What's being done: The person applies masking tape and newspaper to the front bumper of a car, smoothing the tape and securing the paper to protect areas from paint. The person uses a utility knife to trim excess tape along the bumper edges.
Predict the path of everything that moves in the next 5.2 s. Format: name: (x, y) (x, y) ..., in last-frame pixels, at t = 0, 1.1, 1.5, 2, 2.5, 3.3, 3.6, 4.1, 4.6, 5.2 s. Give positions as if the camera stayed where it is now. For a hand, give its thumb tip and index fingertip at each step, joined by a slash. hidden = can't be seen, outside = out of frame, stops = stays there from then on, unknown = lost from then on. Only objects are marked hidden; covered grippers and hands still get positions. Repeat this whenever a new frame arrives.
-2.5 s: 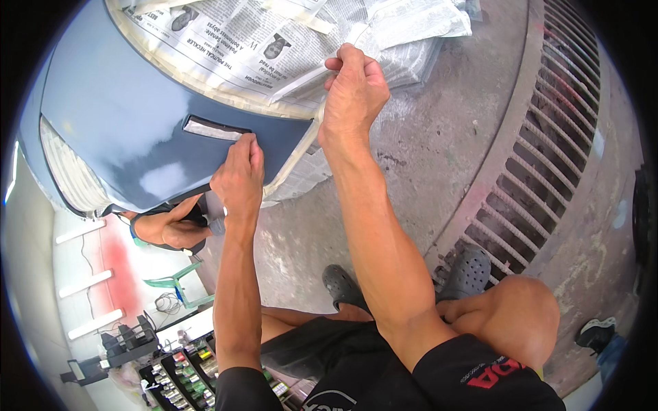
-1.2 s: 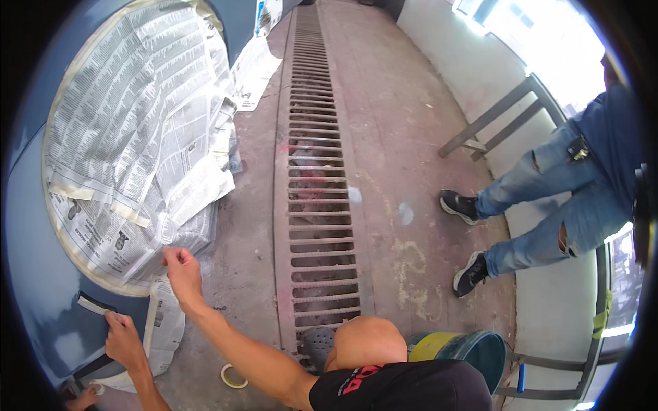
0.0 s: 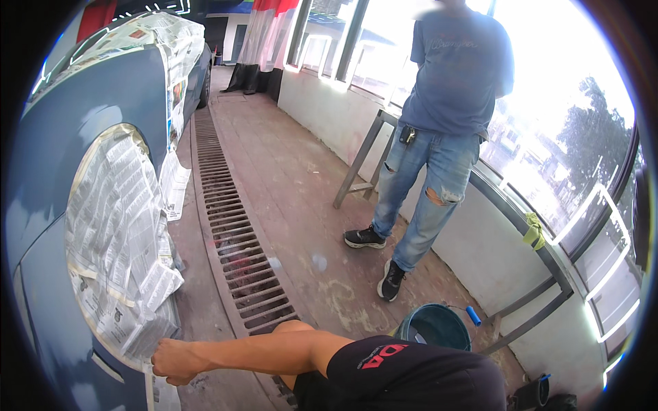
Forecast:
roll of masking tape: hidden (174, 339) (172, 336) (177, 336) (175, 352) (184, 360) (184, 357) (185, 355) (198, 364) outside
left hand: outside (190, 347)/(189, 343) (189, 345)/(178, 330) (178, 336)/(184, 338) (170, 338)/(162, 330) (157, 340)/(164, 338) (160, 335)/(170, 339) (158, 332)/(168, 336) (212, 358)/(209, 354) outside
right hand: (175, 377)/(173, 368) (184, 349)/(180, 329) (182, 345)/(167, 319) (169, 324)/(174, 324) (164, 330)/(165, 323) (162, 337)/(153, 325) (167, 334)/(165, 325) (163, 333)/(163, 329) (172, 285)/(176, 287) (120, 319)/(120, 310)

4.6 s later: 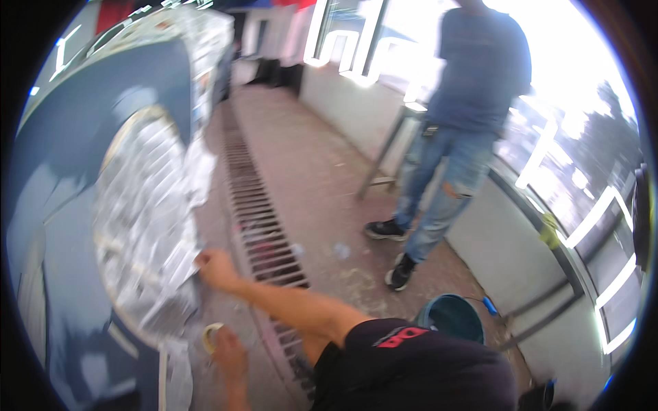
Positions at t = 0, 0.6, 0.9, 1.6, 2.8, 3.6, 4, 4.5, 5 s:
roll of masking tape: (215, 338) outside stops
small piece of masking tape: hidden (139, 285) (126, 320) (109, 324) stops
left hand: (230, 333)/(227, 329) (237, 391)/(229, 392) (136, 347)/(135, 346) (108, 330)/(109, 331) (106, 328)/(108, 326) (110, 333)/(109, 327) (115, 339)/(112, 326) (132, 360)/(124, 355) (158, 387)/(157, 383)
right hand: (195, 258)/(199, 260) (140, 286)/(141, 277) (126, 318)/(126, 319) (117, 320)/(116, 317) (110, 320)/(112, 320) (109, 320)/(113, 323) (107, 321)/(114, 321) (107, 324)/(118, 327) (110, 324)/(116, 327)

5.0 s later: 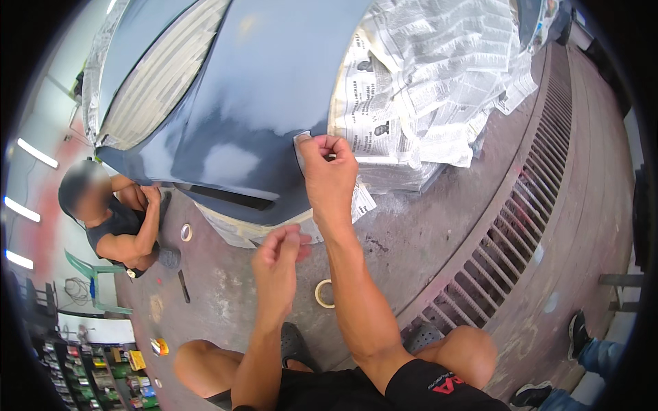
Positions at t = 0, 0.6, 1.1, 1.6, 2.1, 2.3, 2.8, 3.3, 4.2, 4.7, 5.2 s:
roll of masking tape: (328, 294) (328, 294) (328, 294) (328, 294) (328, 294) (328, 294) (328, 294) (328, 294) (328, 292) (319, 257) (335, 230)
left hand: (292, 233)/(298, 226) (286, 146)/(270, 160) (286, 145)/(272, 156) (288, 145)/(275, 156) (298, 143)/(290, 159) (302, 140)/(290, 157) (296, 151)/(312, 173) (289, 139)/(326, 159) (340, 303)/(333, 299) (312, 246)/(315, 241) (304, 184)/(293, 190)
right hand: (307, 140)/(313, 147) (308, 148)/(302, 147) (308, 136)/(297, 142) (309, 136)/(304, 146) (334, 149)/(324, 161) (342, 148)/(330, 157) (348, 149)/(337, 157) (359, 147)/(346, 155) (315, 183)/(314, 194) (315, 205)/(312, 228) (369, 193)/(349, 210)

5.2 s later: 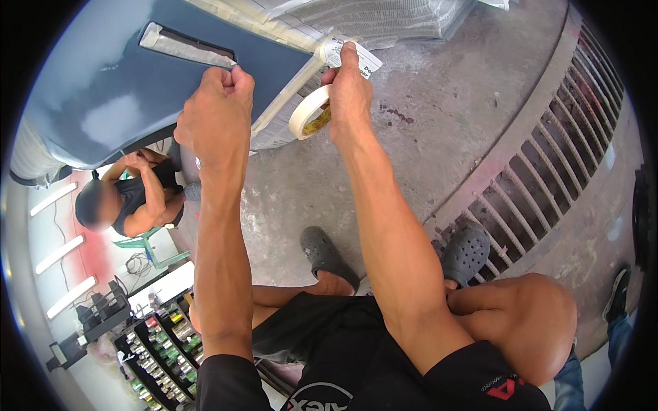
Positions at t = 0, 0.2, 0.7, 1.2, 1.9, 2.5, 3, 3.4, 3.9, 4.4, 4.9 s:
roll of masking tape: (313, 113) (309, 109) (315, 94) (313, 98) (243, 119) (201, 155) (185, 184) (185, 186) (217, 183) (224, 207) (221, 194)
long strip of masking tape: hidden hidden hidden hidden hidden hidden hidden hidden hidden (217, 181) (212, 151)
left hand: (238, 72)/(229, 85) (233, 73)/(226, 85) (230, 73)/(221, 89) (232, 78)/(223, 102) (261, 145)/(259, 119) (235, 183)/(221, 153) (219, 203)/(205, 180) (210, 199)/(202, 178) (226, 200)/(224, 177) (222, 198)/(204, 166) (218, 169)/(223, 154)
right hand: (351, 47)/(327, 80) (350, 44)/(324, 78) (358, 37)/(329, 69) (350, 36)/(328, 68) (266, 30)/(257, 67) (214, 179)/(197, 140) (202, 199)/(192, 190) (197, 197)/(197, 185) (220, 194)/(227, 178) (208, 162)/(217, 158) (201, 130)/(207, 122)

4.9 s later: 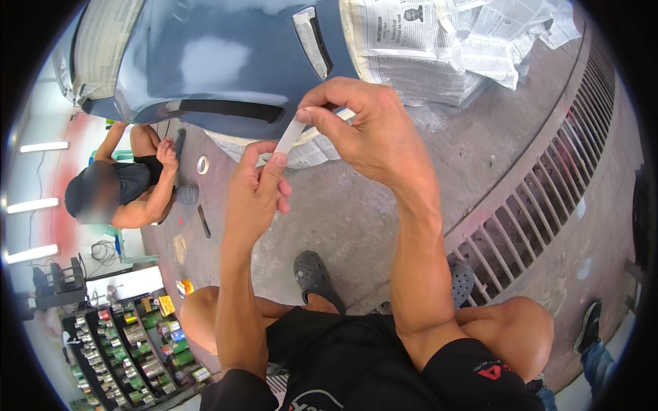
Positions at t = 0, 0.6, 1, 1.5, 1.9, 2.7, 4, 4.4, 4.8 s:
roll of masking tape: (269, 183) hidden hidden hidden (358, 256) stops
long strip of masking tape: (290, 138) (324, 83) (342, 69) (319, 54) (306, 51) (311, 41) (311, 37) (303, 38) (309, 37)
left hand: (281, 157)/(280, 149) (362, 246)/(358, 231) (317, 103)/(299, 92) (309, 45)/(310, 53) (295, 36)/(302, 52) (303, 26)/(308, 43) (320, 52)/(320, 62) (314, 46)/(318, 60) (315, 45)/(321, 57)
right hand: (308, 112)/(309, 109) (337, 75)/(353, 73) (345, 61)/(357, 71) (358, 60)/(343, 75) (391, 74)/(377, 79) (339, 24)/(337, 31) (319, 9)/(336, 25) (334, 5)/(344, 23) (320, 14)/(339, 27)

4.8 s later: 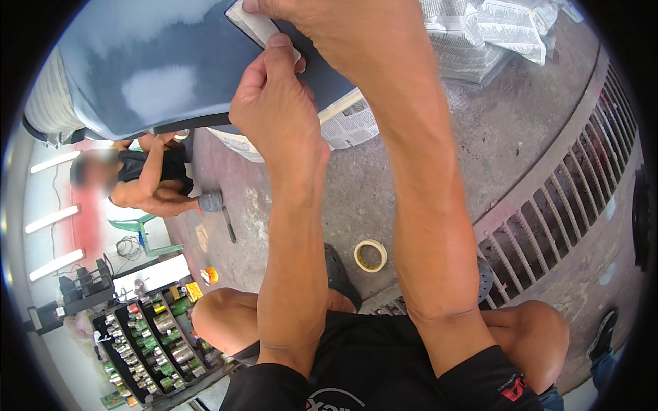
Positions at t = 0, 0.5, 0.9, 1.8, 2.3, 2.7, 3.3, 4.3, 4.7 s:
long strip of masking tape: (263, 29) (263, 30) (265, 26) (275, 47) stops
left hand: (278, 36)/(293, 48) (280, 35)/(298, 49) (285, 30)/(295, 46) (271, 63)/(299, 61) (289, 50)/(306, 59) (287, 51)/(308, 59) (294, 48)/(305, 54) (287, 46)/(314, 54) (286, 46)/(313, 53)
right hand: outside/(294, 9) (258, 3)/(294, 10) (262, 1)/(300, 7) (260, 17)/(310, 21) (256, 16)/(308, 21) (262, 15)/(305, 21) (263, 21)/(311, 31) (268, 22)/(308, 36) (276, 18)/(307, 31)

